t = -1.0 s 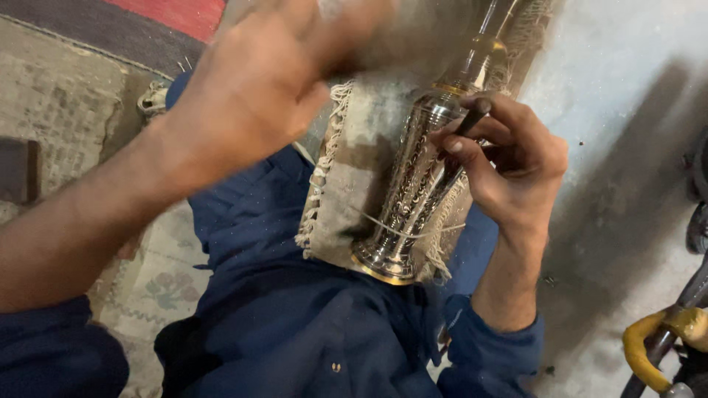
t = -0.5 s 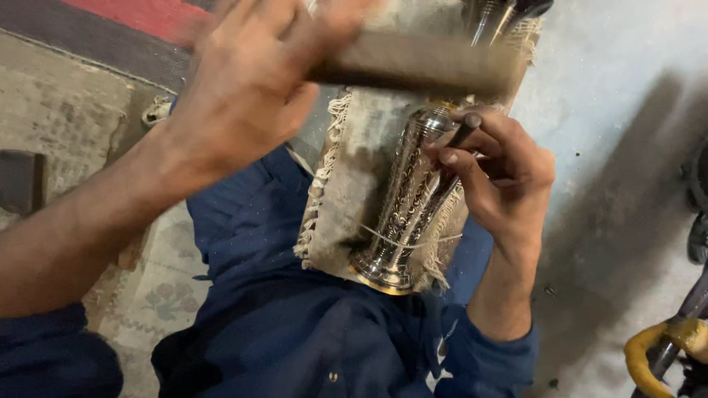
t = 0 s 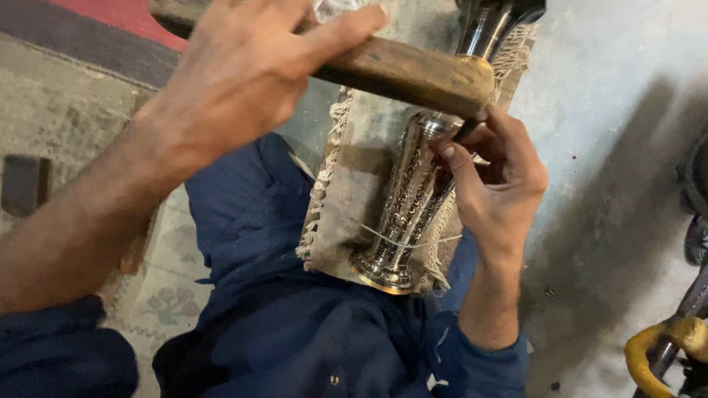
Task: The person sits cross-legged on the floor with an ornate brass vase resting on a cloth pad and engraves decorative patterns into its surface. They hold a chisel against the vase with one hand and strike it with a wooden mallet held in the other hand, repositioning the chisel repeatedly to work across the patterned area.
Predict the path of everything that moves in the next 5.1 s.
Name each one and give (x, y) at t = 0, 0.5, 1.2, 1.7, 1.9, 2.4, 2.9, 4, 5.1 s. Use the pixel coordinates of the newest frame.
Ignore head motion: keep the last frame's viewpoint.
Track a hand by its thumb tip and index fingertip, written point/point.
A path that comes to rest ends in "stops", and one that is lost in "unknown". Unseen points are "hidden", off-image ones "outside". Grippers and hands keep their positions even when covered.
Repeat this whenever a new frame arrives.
wooden mallet stick: (326, 53) (279, 80) (303, 95) (317, 136) (319, 132) (328, 99) (309, 124) (305, 106) (283, 185)
small metal chisel: (462, 132) (473, 144) (443, 138) (439, 143) (440, 142) (440, 144) (442, 143) (474, 133) (489, 136)
left hand: (315, 59)/(354, 18) (329, 148)/(316, 69) (301, 144)/(293, 73) (297, 143)/(318, 82) (297, 143)/(322, 76) (299, 138)/(315, 76) (287, 132)/(325, 72) (286, 149)/(292, 88) (397, 293)/(404, 289)
right hand: (449, 144)/(475, 109) (468, 146)/(485, 118) (434, 157)/(444, 117) (430, 158)/(440, 118) (432, 158)/(439, 122) (433, 159)/(441, 123) (437, 159)/(441, 124) (480, 137)/(495, 115) (481, 159)/(486, 117)

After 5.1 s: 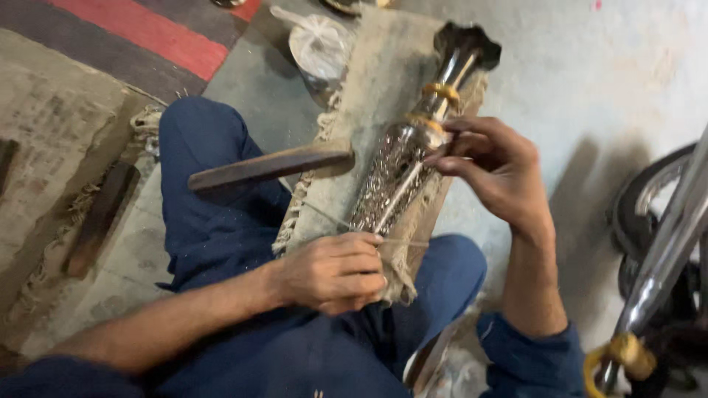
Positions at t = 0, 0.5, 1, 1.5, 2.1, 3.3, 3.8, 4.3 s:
wooden mallet stick: (272, 167) (292, 151) (299, 105) (300, 93) (292, 95) (315, 100) (293, 116) (330, 93)
small metal chisel: (452, 142) (394, 123) (397, 121) (398, 121) (399, 122) (404, 122) (422, 124) (422, 137)
left hand: (369, 278)/(377, 272) (278, 188)/(270, 159) (295, 161)/(282, 107) (299, 152)/(299, 87) (296, 143)/(291, 87) (311, 150)/(304, 105) (290, 139)/(308, 87) (303, 147)/(303, 97)
right hand: (446, 161)/(451, 126) (398, 146)/(390, 108) (400, 146)/(393, 109) (402, 142)/(393, 104) (404, 141)/(395, 103) (410, 142)/(401, 108) (417, 144)/(416, 109) (414, 155)/(422, 122)

